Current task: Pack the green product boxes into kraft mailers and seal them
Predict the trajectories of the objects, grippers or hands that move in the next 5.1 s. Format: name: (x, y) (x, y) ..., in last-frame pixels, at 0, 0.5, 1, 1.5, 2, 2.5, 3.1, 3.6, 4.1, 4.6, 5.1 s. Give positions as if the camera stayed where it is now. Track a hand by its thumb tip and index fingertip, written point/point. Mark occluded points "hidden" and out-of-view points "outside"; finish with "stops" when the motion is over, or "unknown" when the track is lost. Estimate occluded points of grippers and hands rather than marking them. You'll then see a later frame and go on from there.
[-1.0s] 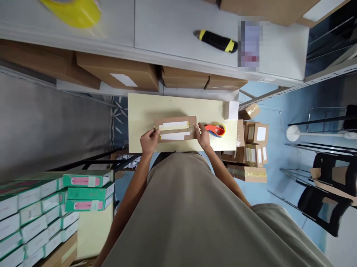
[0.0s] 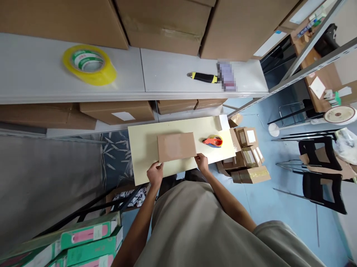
brown kraft mailer box: (176, 147) (173, 140) (173, 140) (173, 140) (173, 140) (173, 140) (173, 140) (173, 140) (174, 136) (177, 136) (180, 136)
orange and blue tape dispenser: (213, 142) (213, 142) (213, 141) (207, 163) (209, 178) (215, 158) (205, 147) (204, 146) (196, 157) (216, 157) (204, 136)
right hand: (196, 157)/(193, 157) (210, 148)/(212, 144) (210, 145)/(211, 145) (208, 171)/(207, 165) (213, 187)/(212, 179) (217, 165)/(217, 158) (205, 151)/(208, 147) (203, 152)/(206, 150) (199, 160)/(198, 160) (214, 162)/(215, 159) (203, 140)/(204, 138)

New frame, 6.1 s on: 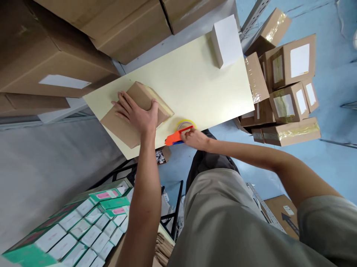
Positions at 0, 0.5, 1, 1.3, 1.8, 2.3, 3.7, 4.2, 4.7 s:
brown kraft mailer box: (137, 113) (133, 116) (127, 117) (128, 117) (128, 117) (125, 117) (108, 129) (126, 117) (130, 119)
orange and blue tape dispenser: (181, 134) (184, 101) (179, 123) (189, 95) (173, 93) (170, 76) outside stops
left hand: (156, 101)/(126, 86) (158, 107)/(141, 90) (157, 126)/(152, 109) (163, 127)/(152, 109) (162, 126)/(153, 111) (161, 125)/(155, 111) (95, 116)/(113, 111) (153, 123)/(142, 114) (139, 110)/(126, 102)
right hand: (188, 137)/(184, 135) (185, 109)/(186, 105) (185, 122)/(179, 122) (188, 105)/(190, 98) (175, 102)/(176, 94) (165, 86)/(171, 82) (38, 40)/outside (161, 111)/(161, 112) (160, 102)/(163, 109)

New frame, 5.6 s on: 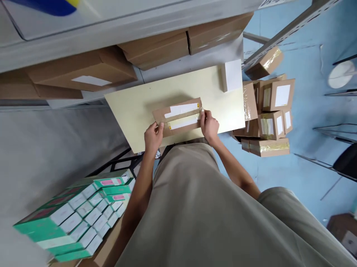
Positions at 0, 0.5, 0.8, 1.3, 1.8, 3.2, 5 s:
brown kraft mailer box: (178, 118) (182, 119) (180, 117) (181, 108) (178, 106) (174, 107) (174, 107)
white adhesive label with yellow corner: hidden hidden hidden hidden hidden (237, 45) (240, 62)
left hand: (161, 123)/(162, 127) (172, 122)/(174, 119) (170, 126)/(169, 120) (176, 127)/(168, 119) (192, 114)/(178, 91) (229, 88)/(227, 68) (237, 86)/(226, 72)
right hand: (200, 111)/(202, 111) (197, 110)/(196, 112) (193, 121)/(195, 115) (199, 119)/(201, 103) (228, 92)/(228, 82) (241, 29)/(239, 33) (266, 16)/(257, 22)

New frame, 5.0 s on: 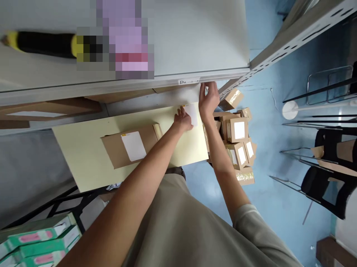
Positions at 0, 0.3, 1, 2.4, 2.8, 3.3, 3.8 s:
white adhesive label with yellow corner: (193, 108) (173, 117) (116, 167) (21, 229) outside outside outside
left hand: (195, 126)/(187, 113) (165, 111)/(173, 124) (108, 175)/(106, 185) outside/(27, 232) outside outside outside
right hand: (203, 83)/(200, 83) (169, 128)/(165, 125) (117, 187)/(113, 170) (46, 238)/(35, 233) outside/(9, 244) outside/(7, 242) outside/(18, 225)

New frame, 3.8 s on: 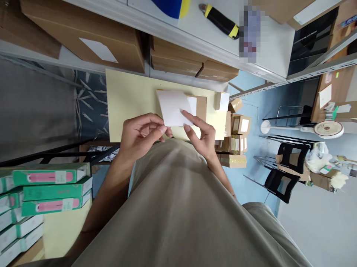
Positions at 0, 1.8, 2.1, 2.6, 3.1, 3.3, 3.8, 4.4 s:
white adhesive label with yellow corner: (175, 108) (160, 112) (170, 112) (194, 116) (202, 119) (199, 114) (192, 108) (192, 107)
left hand: (168, 126)/(166, 129) (115, 103)/(114, 108) (165, 112)/(164, 116) (187, 117)/(179, 121) (191, 119)/(183, 122) (189, 113)/(183, 116) (182, 107)/(181, 108) (181, 105)/(181, 108)
right hand: (182, 125)/(178, 112) (177, 125)/(179, 130) (172, 130)/(170, 133) (195, 125)/(192, 126) (200, 120)/(198, 124) (197, 115)/(198, 120) (194, 108)/(193, 111) (194, 107)/(192, 110)

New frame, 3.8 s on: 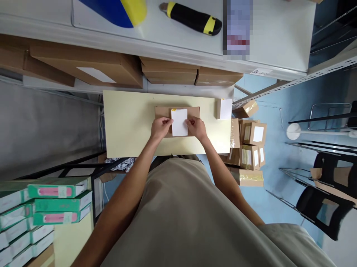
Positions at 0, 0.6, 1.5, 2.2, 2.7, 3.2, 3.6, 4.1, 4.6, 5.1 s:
left hand: (172, 120)/(173, 121) (172, 119)/(173, 121) (172, 118)/(174, 121) (171, 121)/(173, 120) (171, 118)/(171, 118) (172, 123)/(174, 114) (173, 120)/(171, 109) (172, 122)/(169, 112) (174, 128)/(174, 116) (176, 128)/(176, 116)
right hand: (186, 120)/(186, 123) (186, 119)/(186, 122) (187, 119)/(186, 122) (187, 119)/(186, 122) (176, 123)/(180, 111) (176, 123)/(177, 110) (176, 129)/(177, 116) (175, 122)/(175, 109) (178, 128)/(177, 115) (178, 127)/(178, 115)

